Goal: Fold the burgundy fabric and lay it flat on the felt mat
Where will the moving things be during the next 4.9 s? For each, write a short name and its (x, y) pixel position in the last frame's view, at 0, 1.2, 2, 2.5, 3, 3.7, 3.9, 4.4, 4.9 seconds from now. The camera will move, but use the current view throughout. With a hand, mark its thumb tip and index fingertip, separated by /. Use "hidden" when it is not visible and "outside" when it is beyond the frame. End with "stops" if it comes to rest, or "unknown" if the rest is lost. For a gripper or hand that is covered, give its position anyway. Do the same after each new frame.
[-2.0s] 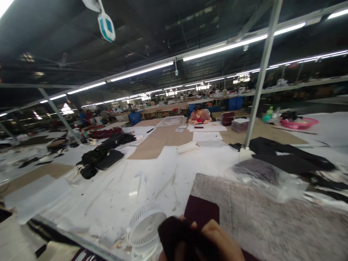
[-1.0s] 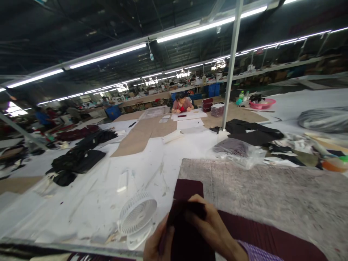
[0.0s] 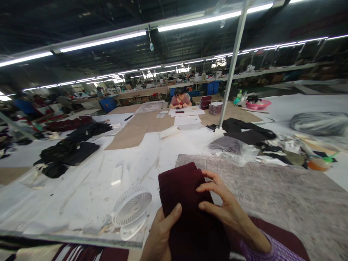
stack of burgundy fabric pieces: (189, 212) (189, 202) (193, 203) (193, 200) (190, 200) (194, 203) (195, 204) (189, 196) (186, 201)
left hand: (180, 202)/(180, 188) (182, 191)/(177, 173) (186, 196)/(187, 183) (186, 196)/(187, 183) (185, 195)/(186, 180) (188, 200)/(191, 189) (189, 202)/(192, 189) (186, 192)/(186, 185) (161, 188)/(176, 185)
right hand: (199, 203)/(197, 193) (204, 199)/(205, 204) (207, 197)/(207, 184) (204, 195)/(201, 194) (207, 194)/(207, 184) (210, 193)/(209, 178) (212, 195)/(207, 178) (204, 204)/(201, 205) (203, 220)/(205, 226)

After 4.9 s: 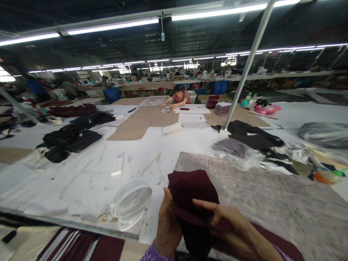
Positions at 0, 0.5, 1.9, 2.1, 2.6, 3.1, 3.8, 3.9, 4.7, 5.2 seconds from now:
stack of burgundy fabric pieces: (193, 203) (176, 202) (160, 228) stops
small batch of burgundy fabric pieces: hidden (215, 233) (194, 189) stops
left hand: (167, 186)/(182, 185) (169, 196)/(171, 193) (156, 223)/(157, 216) stops
right hand: (210, 225)/(213, 232) (215, 218)/(211, 217) (188, 177)/(189, 176) (188, 177)/(189, 176) (188, 178)/(189, 176) (189, 177)/(190, 176) (188, 178)/(190, 176) (188, 178)/(190, 176) (188, 178)/(189, 176) (188, 175)/(189, 171)

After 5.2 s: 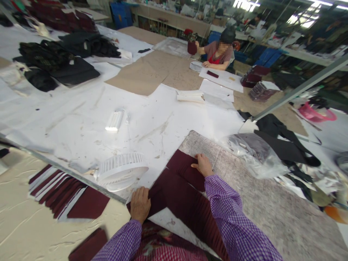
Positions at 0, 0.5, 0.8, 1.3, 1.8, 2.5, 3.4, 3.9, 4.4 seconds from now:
stack of burgundy fabric pieces: (150, 202) (150, 203) (150, 203) (150, 203) (149, 203) (155, 207) outside outside outside
left hand: (146, 196)/(148, 192) (146, 196)/(148, 191) (146, 196)/(148, 190) (145, 196)/(147, 190) (147, 195)/(148, 191) (149, 198)/(151, 198) unknown
right hand: (193, 161)/(196, 157) (190, 166)/(186, 164) (189, 168)/(182, 167) (182, 166)/(186, 157) (180, 157)/(183, 147) (206, 184)/(209, 176) unknown

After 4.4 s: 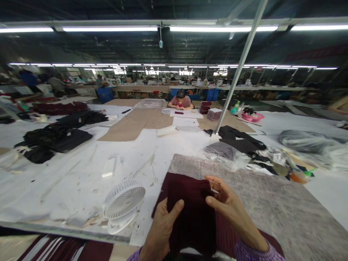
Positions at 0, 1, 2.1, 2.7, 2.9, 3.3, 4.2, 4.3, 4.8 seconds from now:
stack of burgundy fabric pieces: (191, 214) (190, 202) (189, 202) (189, 201) (190, 201) (186, 203) (186, 204) (185, 203) (212, 192)
left hand: (186, 199)/(188, 187) (169, 175)/(179, 172) (170, 177)/(179, 178) (180, 196)/(182, 178) (179, 189)/(181, 177) (174, 185)/(175, 174) (177, 190)/(177, 178) (177, 191)/(179, 182) (150, 211)/(149, 205)
right hand: (206, 195)/(205, 179) (198, 194)/(193, 189) (197, 196)/(191, 191) (196, 191)/(192, 188) (195, 191)/(192, 188) (200, 192)/(199, 177) (196, 190)/(196, 178) (194, 192)/(191, 187) (210, 184)/(212, 187)

